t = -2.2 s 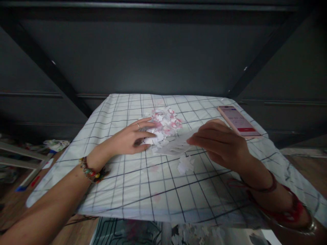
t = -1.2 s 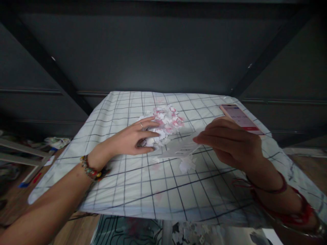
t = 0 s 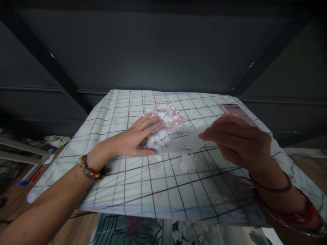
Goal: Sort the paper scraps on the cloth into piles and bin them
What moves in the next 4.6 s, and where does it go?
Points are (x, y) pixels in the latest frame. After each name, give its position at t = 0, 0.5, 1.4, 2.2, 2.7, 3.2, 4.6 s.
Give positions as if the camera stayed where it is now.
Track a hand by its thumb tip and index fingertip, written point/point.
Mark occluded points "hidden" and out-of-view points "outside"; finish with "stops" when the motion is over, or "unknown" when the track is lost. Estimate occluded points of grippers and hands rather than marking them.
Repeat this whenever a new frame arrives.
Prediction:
translucent plastic stencil ruler: (187, 143) (182, 141) (183, 136) (190, 137) (194, 135) (193, 131) (201, 142)
left hand: (154, 154)/(165, 123) (153, 152)/(163, 123) (152, 153)/(163, 126) (152, 152)/(163, 126) (153, 151)/(164, 127) (155, 151)/(162, 139) (152, 148)/(154, 142)
right hand: (209, 137)/(199, 141) (203, 136)/(194, 138) (209, 131)/(198, 136) (214, 129)/(203, 135) (218, 123)/(207, 129) (218, 124)/(205, 129) (219, 129)/(210, 136)

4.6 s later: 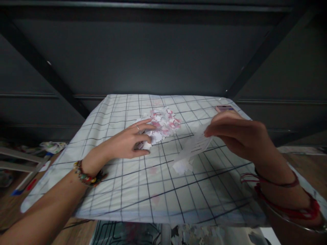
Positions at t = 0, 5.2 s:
translucent plastic stencil ruler: (195, 145) (190, 139)

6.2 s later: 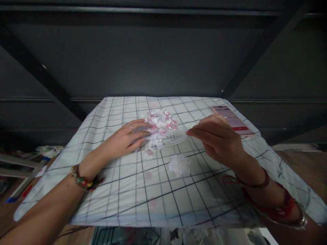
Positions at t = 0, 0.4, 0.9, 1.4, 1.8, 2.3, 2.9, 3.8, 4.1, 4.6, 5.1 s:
translucent plastic stencil ruler: (175, 138) (179, 143) (177, 146) (185, 145) (181, 149) (173, 172) (175, 170) (166, 147) (168, 149) (169, 150) (169, 155)
right hand: (199, 131)/(188, 136) (201, 133)/(190, 137) (196, 140)/(186, 142) (203, 138)/(194, 143) (200, 147)/(190, 150) (187, 175)/(182, 180) (190, 172)/(184, 176) (186, 145)/(175, 148) (190, 147)/(179, 151) (185, 150)/(176, 151) (188, 154)/(179, 157)

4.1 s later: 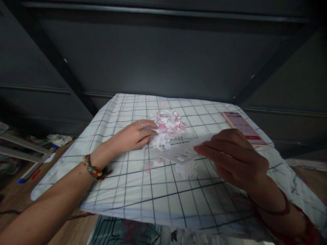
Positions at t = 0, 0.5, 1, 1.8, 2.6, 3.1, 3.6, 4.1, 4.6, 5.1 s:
translucent plastic stencil ruler: (185, 150) (185, 151) (185, 156) (197, 152) (183, 145) (193, 139) (190, 143) (182, 147) (183, 149) (189, 150)
left hand: (152, 136)/(158, 136) (154, 138)/(160, 137) (153, 140)/(160, 138) (154, 143)/(160, 139) (154, 148)/(161, 140) (155, 158)/(149, 153) (153, 150)/(150, 150) (153, 143)/(153, 142) (156, 149)/(155, 143) (154, 144)/(159, 137)
right hand: (208, 150)/(197, 153) (203, 153)/(193, 153) (206, 157)/(196, 159) (219, 147)/(207, 153) (198, 151)/(189, 151) (216, 139)/(207, 139) (210, 142)/(202, 141) (199, 149)/(191, 148) (201, 152)/(192, 152) (208, 149)/(198, 152)

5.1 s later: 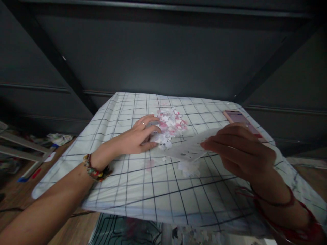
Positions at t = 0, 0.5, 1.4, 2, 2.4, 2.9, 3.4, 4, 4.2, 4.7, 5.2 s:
translucent plastic stencil ruler: (192, 147) (198, 143) (182, 137) (183, 147) (184, 147) (185, 153) (182, 154) (195, 153) (188, 155) (195, 137) (199, 135)
left hand: (155, 142)/(160, 135) (151, 132)/(155, 128) (149, 129)/(152, 126) stops
right hand: (212, 146)/(201, 149) (222, 136)/(212, 143) (198, 145)/(187, 145) (197, 151)/(189, 152) (205, 149)/(193, 150) (207, 152)/(198, 154) (198, 153)/(186, 153) (217, 148)/(204, 151) (209, 155)/(197, 157) (223, 131)/(207, 134) (229, 129)/(214, 132)

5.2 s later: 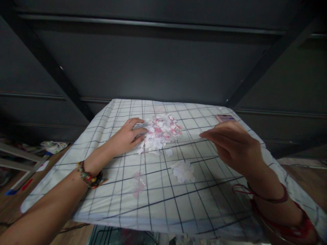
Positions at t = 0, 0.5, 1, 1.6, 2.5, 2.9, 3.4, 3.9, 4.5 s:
translucent plastic stencil ruler: (189, 142) (194, 148) (181, 148) (185, 153) (187, 153) (188, 155) (184, 159) (181, 162) (179, 148)
left hand: (144, 136)/(148, 134) (144, 136)/(148, 134) (144, 136)/(148, 134) (145, 136)/(148, 134) (156, 165)/(164, 166) (154, 158)/(159, 160) (148, 138)/(152, 140) (143, 134)/(146, 135) (143, 132)/(145, 132)
right hand: (216, 136)/(202, 139) (217, 138)/(206, 143) (204, 141)/(192, 145) (206, 144)/(197, 148) (209, 144)/(199, 149) (208, 148)/(198, 153) (205, 156)/(195, 160) (200, 162)/(191, 164) (193, 150)/(184, 152)

